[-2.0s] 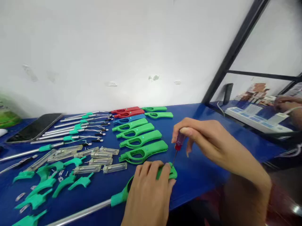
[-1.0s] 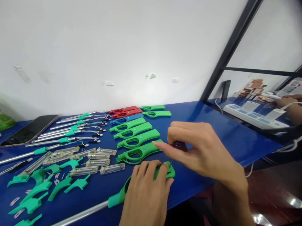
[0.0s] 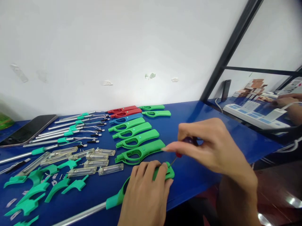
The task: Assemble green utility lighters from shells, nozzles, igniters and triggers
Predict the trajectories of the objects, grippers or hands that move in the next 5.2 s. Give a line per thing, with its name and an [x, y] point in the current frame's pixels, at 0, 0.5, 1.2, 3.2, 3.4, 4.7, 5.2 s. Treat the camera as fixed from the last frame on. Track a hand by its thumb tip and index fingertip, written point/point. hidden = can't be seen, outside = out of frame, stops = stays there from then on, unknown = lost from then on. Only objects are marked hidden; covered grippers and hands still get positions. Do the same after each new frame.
small screwdriver with red and purple handle: [179, 154] [171, 160] [172, 160] [152, 171] stops
assembled green utility lighter: [119, 198] [117, 200] [115, 201] [116, 222] [160, 157] [178, 121] [178, 121]
green lighter shell half with inner compartments: [157, 114] [157, 114] [157, 114] [157, 114] [157, 114] [156, 116] [161, 132]
green lighter shell cover half: [157, 113] [157, 113] [157, 113] [157, 113] [157, 113] [155, 114] [156, 132]
right hand: [160, 147]/[183, 152] [158, 146]/[153, 159] [176, 153]/[170, 144] [202, 187]/[180, 176] [209, 158]/[195, 151] [160, 119]/[158, 114] [171, 137]/[173, 134]

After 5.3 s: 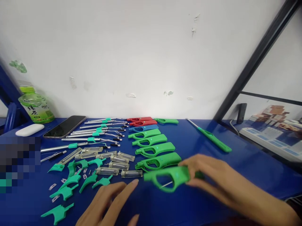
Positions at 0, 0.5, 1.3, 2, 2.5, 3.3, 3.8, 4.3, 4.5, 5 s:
green lighter shell half with inner compartments: [176, 177] [161, 206] [161, 205] [160, 199] [162, 199] [162, 199] [162, 199] [161, 198] [160, 200] [157, 196]
green lighter shell cover half: [176, 175] [159, 201] [158, 201] [195, 155] [191, 159] stops
metal nozzle with teal collar and igniter wires: [5, 183] [5, 183] [5, 183] [5, 183] hidden hidden hidden [132, 210] [130, 207] [122, 205]
right hand: [189, 179]/[191, 178] [178, 211]/[175, 209] [177, 205]/[178, 209] [200, 160]/[203, 157] [193, 189]/[188, 182] [189, 200]/[180, 191] [190, 196]/[183, 188] [168, 225]/[165, 187] [165, 216]/[162, 188] [165, 225]/[162, 200]

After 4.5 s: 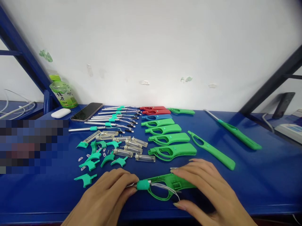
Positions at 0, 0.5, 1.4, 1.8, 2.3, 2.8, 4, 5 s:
green lighter shell half with inner compartments: [172, 184] [168, 180] [169, 188] [170, 188] stops
metal nozzle with teal collar and igniter wires: [143, 185] [137, 182] [133, 183] [135, 179] [136, 180] [136, 181] [132, 181] [131, 182]
left hand: [127, 191]/[141, 182] [129, 189]/[137, 179] [127, 188]/[132, 181] [127, 187]/[131, 178] [127, 188]/[132, 178] [128, 187]/[135, 183] [116, 190]/[144, 179] unknown
right hand: [176, 198]/[174, 174] [175, 205]/[174, 184] [178, 220]/[172, 195] [177, 211]/[173, 192] [180, 198]/[177, 194] [183, 195]/[176, 190] [183, 195]/[175, 192] [182, 196]/[176, 194]

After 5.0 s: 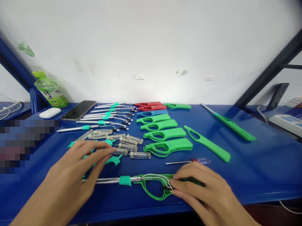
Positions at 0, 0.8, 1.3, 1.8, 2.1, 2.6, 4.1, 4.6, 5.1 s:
teal plastic trigger: hidden [124, 164] [159, 186] [163, 186] stops
right hand: [178, 191]/[172, 190] [177, 190]/[171, 188] [176, 190]/[172, 188] [178, 193]/[175, 196] [178, 192]/[175, 194] [178, 193]/[174, 191] [181, 193]/[172, 186] [177, 188]/[174, 188] [178, 185]/[177, 191]

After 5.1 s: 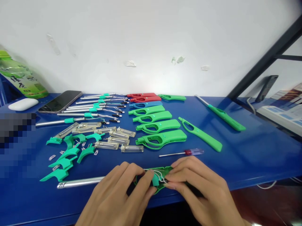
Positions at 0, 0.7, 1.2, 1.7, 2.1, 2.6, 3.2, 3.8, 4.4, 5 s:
metal nozzle with teal collar and igniter wires: [119, 178] [119, 177] [114, 176] [114, 177] [114, 179] [113, 180] [115, 179] [115, 179] [116, 178] [114, 180]
left hand: [144, 189]/[153, 174] [143, 187]/[153, 174] [118, 183]/[130, 175] [119, 183]/[129, 178] [121, 180]/[134, 166] [110, 184]/[140, 169] [103, 185]/[139, 175] [102, 187]/[140, 173] [105, 185]/[139, 172] [89, 160]/[98, 154]
right hand: [171, 178]/[169, 184] [173, 173]/[162, 168] [162, 189]/[157, 169] [167, 172]/[156, 173] [167, 166]/[158, 166] [162, 160]/[158, 160] [161, 160]/[156, 159] [173, 161]/[156, 170] [169, 165]/[155, 166] [160, 159]/[152, 157]

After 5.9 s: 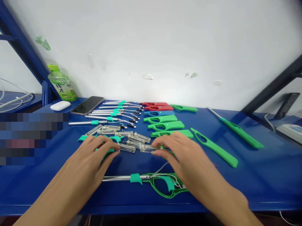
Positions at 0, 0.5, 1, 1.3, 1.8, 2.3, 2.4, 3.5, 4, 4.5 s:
clear plastic fuel tank: [151, 149] [182, 131] [180, 136] [181, 138] [174, 140] [174, 138] [179, 136] [199, 168] [197, 171] [197, 172]
small metal valve lever: [118, 151] [150, 134] [167, 132] [169, 135] [169, 138] [167, 136] [168, 132] [183, 165] [183, 169] [182, 169]
left hand: [119, 151]/[120, 150] [151, 135]/[150, 136] [175, 127]/[165, 132] [177, 128]/[157, 134] [176, 130]/[147, 137] [177, 130]/[147, 137] [175, 124]/[153, 131] [169, 163]/[172, 171] [168, 170]/[180, 174] [173, 168]/[181, 174]
right hand: [156, 150]/[154, 149] [181, 136]/[178, 133] [179, 140]/[173, 134] [179, 141]/[172, 135] [183, 143]/[168, 133] [181, 144]/[166, 136] [181, 142]/[171, 141] [202, 171]/[193, 166] [200, 174]/[191, 167] [199, 174]/[191, 168]

